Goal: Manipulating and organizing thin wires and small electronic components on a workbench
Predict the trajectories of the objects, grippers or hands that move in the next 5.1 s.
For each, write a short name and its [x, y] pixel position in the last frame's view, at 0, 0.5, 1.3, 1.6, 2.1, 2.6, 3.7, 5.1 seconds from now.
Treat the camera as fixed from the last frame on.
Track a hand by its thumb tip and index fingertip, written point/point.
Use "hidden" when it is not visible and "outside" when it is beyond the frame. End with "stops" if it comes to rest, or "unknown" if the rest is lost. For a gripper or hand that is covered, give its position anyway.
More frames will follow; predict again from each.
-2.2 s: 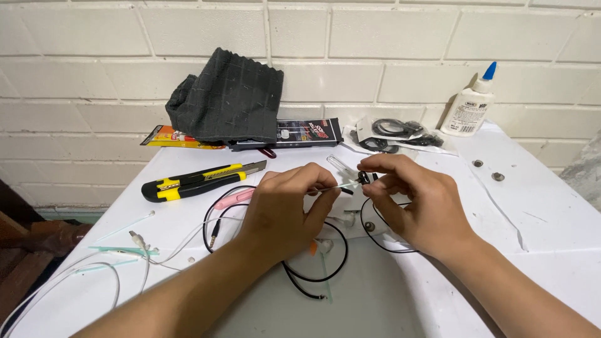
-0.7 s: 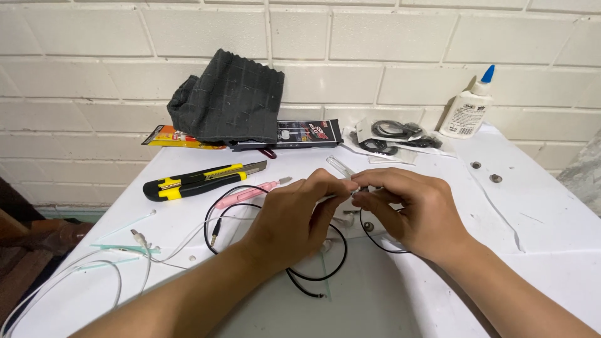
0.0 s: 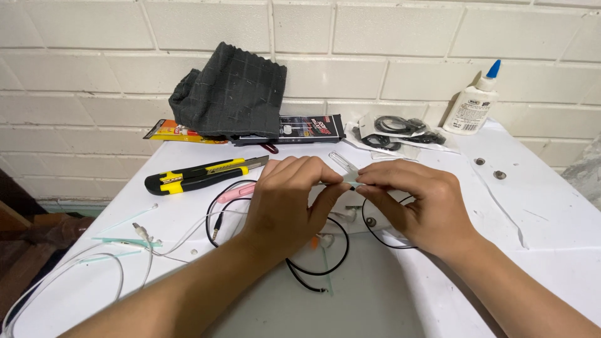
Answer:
black earbud with thin black wire: [364, 189] [364, 189] [370, 186] [372, 188] [373, 185] [372, 188] [369, 191] [380, 195]
thin mint-green stick: [344, 183] [351, 185] [351, 183] [351, 183] [354, 185] [353, 187] [345, 185] [328, 175]
left hand: [345, 184]/[332, 188] [347, 185]/[321, 198] [341, 182]/[337, 184] [339, 183]/[336, 184] [341, 187]/[339, 189] [340, 187]/[338, 192] [339, 182]/[331, 189] [319, 176]/[319, 177]
right hand: [362, 193]/[359, 183] [363, 191]/[359, 184] [359, 193]/[359, 179] [359, 193]/[357, 177] [360, 191]/[359, 176] [359, 192]/[357, 177] [360, 193]/[352, 182] [370, 199]/[375, 195]

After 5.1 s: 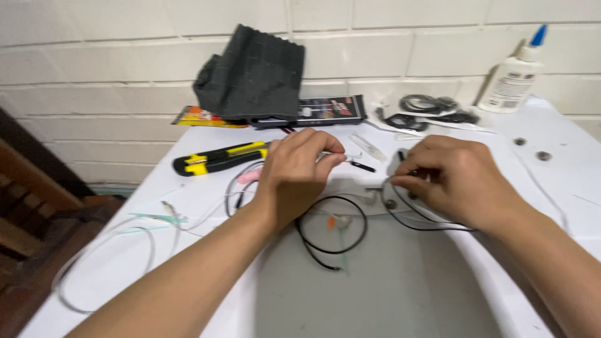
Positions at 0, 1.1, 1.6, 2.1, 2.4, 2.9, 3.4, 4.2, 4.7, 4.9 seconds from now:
black earbud with thin black wire: [404, 177] [398, 160] [391, 161] [395, 161] [395, 160] [391, 168] [383, 173] [376, 179] [371, 180] [369, 183]
mint-green swab with white tip: hidden hidden hidden hidden hidden hidden [285, 115] [348, 177] [339, 162] [333, 159]
left hand: [338, 158]/[338, 159] [166, 191]/[167, 190] [196, 170]/[176, 169] [246, 160]/[252, 145] [177, 195]/[161, 176] [176, 208]/[178, 196] [291, 157]/[291, 150] [358, 178]/[361, 181] [355, 174]/[355, 175] [353, 171]/[353, 169]
right hand: [393, 182]/[398, 177] [396, 163]/[389, 149] [391, 171]/[384, 151] [397, 169]/[388, 154] [399, 167]/[387, 157] [389, 175]/[381, 161] [380, 184]/[371, 164] [371, 188]/[363, 171] [373, 186]/[357, 167] [373, 186]/[355, 167]

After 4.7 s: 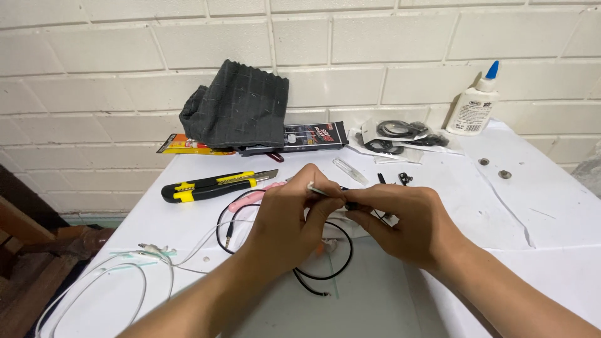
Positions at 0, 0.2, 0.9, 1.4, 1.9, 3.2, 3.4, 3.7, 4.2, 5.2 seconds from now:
black earbud with thin black wire: [351, 205] [349, 208] [358, 190] [374, 202] [370, 199] [368, 209] [365, 209] [360, 203] [354, 211] [367, 188]
mint-green swab with white tip: [322, 192] [316, 191] [324, 208] [332, 227] [341, 224] [336, 226] [336, 227] [344, 215] [340, 216] [345, 196]
left hand: [336, 201]/[337, 201] [335, 198]/[334, 195] [342, 203]/[339, 200] [342, 213]/[346, 213] [351, 218]/[348, 218] [346, 218]/[346, 222] [346, 215]/[345, 221] [334, 206]/[335, 211] [336, 204]/[337, 206] [333, 202]/[335, 192]
right hand: [354, 210]/[338, 193] [353, 210]/[337, 193] [365, 197]/[349, 184] [382, 195]/[362, 195] [378, 195]/[359, 190] [359, 223]/[365, 208] [360, 223]/[365, 209] [361, 224]/[358, 199] [359, 223]/[354, 202] [371, 204]/[366, 179]

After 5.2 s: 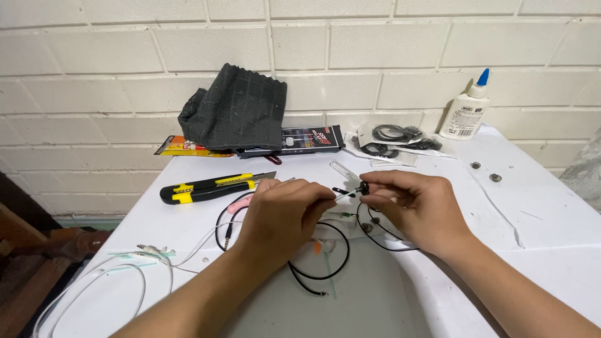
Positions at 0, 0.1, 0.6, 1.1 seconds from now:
black earbud with thin black wire: [363, 189] [358, 196] [372, 177] [368, 195]
left hand: [331, 202]/[332, 192] [329, 203]/[332, 198] [319, 202]/[330, 192] [327, 217]/[325, 213]
right hand: [367, 204]/[362, 180] [364, 208]/[357, 184] [375, 185]/[368, 165] [375, 200]/[362, 182]

